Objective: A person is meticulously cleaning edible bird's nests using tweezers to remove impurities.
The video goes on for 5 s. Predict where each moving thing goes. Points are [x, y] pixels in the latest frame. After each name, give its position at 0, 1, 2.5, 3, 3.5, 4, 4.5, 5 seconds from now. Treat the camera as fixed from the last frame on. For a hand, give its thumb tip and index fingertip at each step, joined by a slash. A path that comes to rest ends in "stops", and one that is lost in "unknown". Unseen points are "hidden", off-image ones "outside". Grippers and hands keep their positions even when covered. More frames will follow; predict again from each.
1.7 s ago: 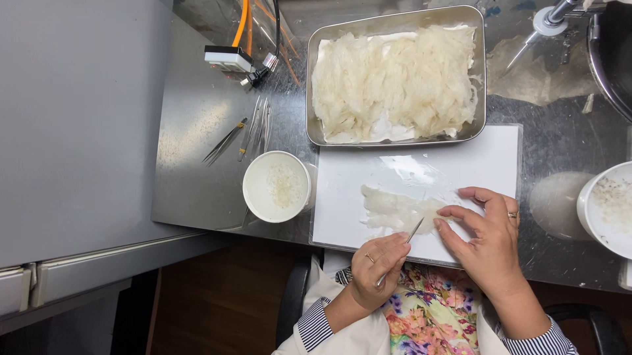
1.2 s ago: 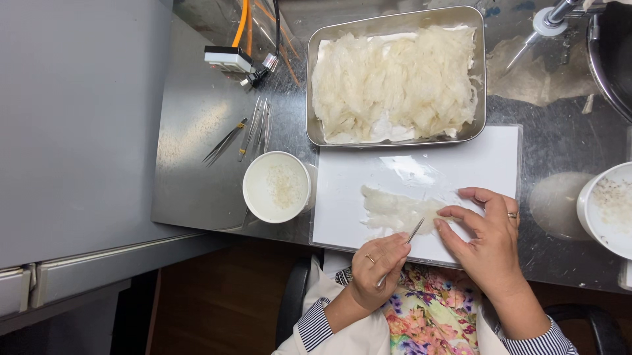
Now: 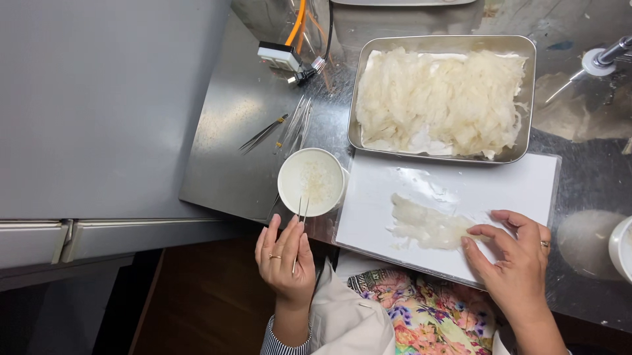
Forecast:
steel tweezers: [298, 235] [371, 249] [393, 215] [405, 211] [414, 196] [408, 231] [371, 236] [373, 245]
flat translucent piece of bird's nest: [431, 225] [431, 225] [434, 226] [427, 230] [434, 208] [436, 222] [421, 218] [421, 218]
left hand: [303, 235]/[301, 225] [373, 254]/[377, 244] [398, 215]/[405, 197] [402, 238]/[398, 216] [404, 212]/[404, 200] [402, 231]/[404, 230] [374, 229]/[391, 215] [367, 249]/[383, 241]
right hand: [467, 243]/[472, 234] [416, 257]/[415, 232] [446, 249]/[475, 211] [442, 247]/[454, 230] [457, 219]/[463, 206] [461, 258]/[460, 246] [478, 252]/[484, 238] [442, 238]/[446, 208]

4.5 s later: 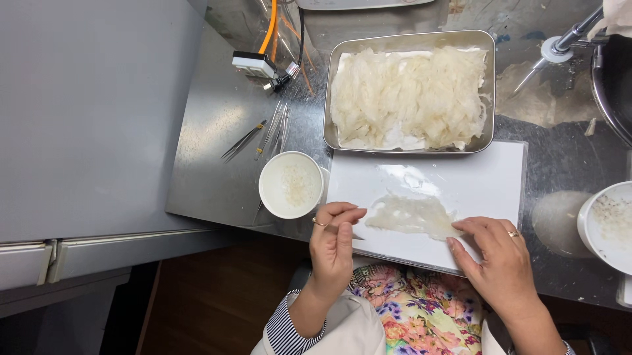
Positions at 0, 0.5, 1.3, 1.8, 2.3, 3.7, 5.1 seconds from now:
steel tweezers: [344, 232] [349, 241] [370, 241] [372, 238] [373, 235] [374, 235] [285, 236]
left hand: [345, 224]/[363, 210] [343, 245]/[359, 235] [372, 244]/[376, 235] [375, 238]/[378, 229] [375, 236]/[378, 228] [375, 236]/[379, 228] [290, 233]/[288, 225]
right hand: [453, 239]/[457, 225] [418, 228]/[420, 199] [401, 235]/[403, 213] [398, 231]/[403, 208] [397, 231]/[403, 208] [397, 232]/[403, 207] [398, 232]/[409, 209]

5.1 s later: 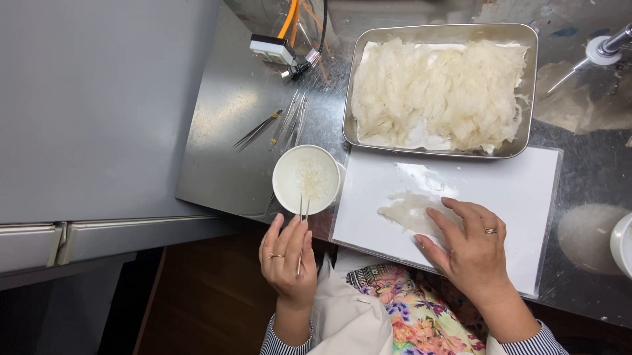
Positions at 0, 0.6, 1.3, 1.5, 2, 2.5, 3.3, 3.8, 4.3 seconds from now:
steel tweezers: [301, 235] [383, 239] [385, 240] [400, 237] [402, 242] [407, 249] [413, 251] [412, 250] [407, 248]
left hand: [306, 232]/[305, 223] [387, 240]/[391, 232] [387, 242]/[392, 234] [405, 238]/[411, 231] [406, 243]/[411, 235] [408, 251]/[415, 243] [415, 252]/[422, 245] [414, 250]/[421, 245] [407, 249]/[414, 243]
right hand: [418, 237]/[431, 213] [422, 236]/[442, 204] [415, 246]/[430, 225] [435, 239]/[450, 215] [447, 243]/[461, 228] [440, 254]/[451, 235] [435, 254]/[449, 230] [435, 253]/[450, 230] [438, 253]/[456, 228]

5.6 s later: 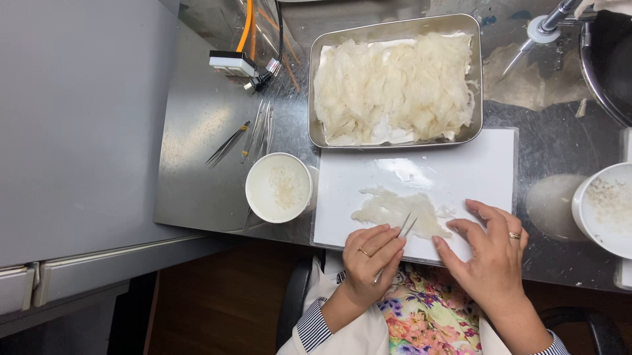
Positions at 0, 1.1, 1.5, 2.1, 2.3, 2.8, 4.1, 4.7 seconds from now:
steel tweezers: [394, 248] [399, 256] [398, 255] [396, 255] [351, 252] [324, 253] [390, 264] [407, 262]
left hand: [400, 248]/[404, 240] [402, 260]/[408, 251] [400, 257]/[406, 250] [397, 256]/[404, 249] [358, 256]/[358, 248] [332, 257]/[330, 247] [392, 267]/[398, 257] [410, 265]/[416, 256]

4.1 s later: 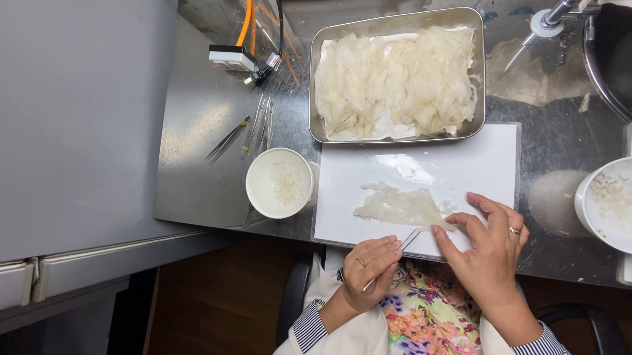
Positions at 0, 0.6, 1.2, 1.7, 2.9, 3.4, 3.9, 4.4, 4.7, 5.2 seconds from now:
steel tweezers: [392, 259] [409, 258] [414, 255] [414, 255] [404, 251] [397, 254] [399, 257] [400, 258] [397, 257] [330, 254]
left hand: [394, 263]/[400, 253] [412, 260]/[418, 251] [416, 255]/[422, 247] [417, 254]/[423, 247] [406, 252]/[412, 243] [399, 257]/[405, 246] [400, 260]/[407, 251] [402, 260]/[409, 252] [399, 259]/[406, 252] [336, 255]/[339, 245]
right hand: [436, 230]/[449, 225] [450, 230]/[456, 228] [449, 229]/[455, 227] [449, 230]/[455, 227] [451, 231]/[456, 229] [450, 230]/[457, 229] [449, 231]/[456, 231] [448, 231]/[457, 230] [432, 238]/[441, 225] [428, 232]/[433, 230]

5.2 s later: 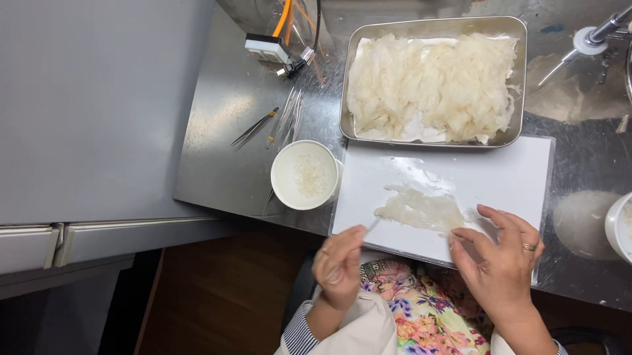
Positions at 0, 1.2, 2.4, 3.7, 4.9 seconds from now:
steel tweezers: [354, 248] hidden [407, 200] [318, 116] [269, 225]
flat translucent piece of bird's nest: [422, 210] [419, 210] [441, 183] [451, 119] hidden
small scraps of bird's nest strands: hidden hidden [446, 231] [446, 231] [415, 222]
left hand: [360, 250]/[363, 241] [378, 212]/[386, 207] [402, 208]/[395, 206] [323, 118]/[330, 94] [291, 211]/[298, 203]
right hand: [451, 237]/[456, 236] [456, 229]/[451, 214] [469, 183]/[458, 189] [454, 123]/[445, 119] [430, 214]/[423, 211]

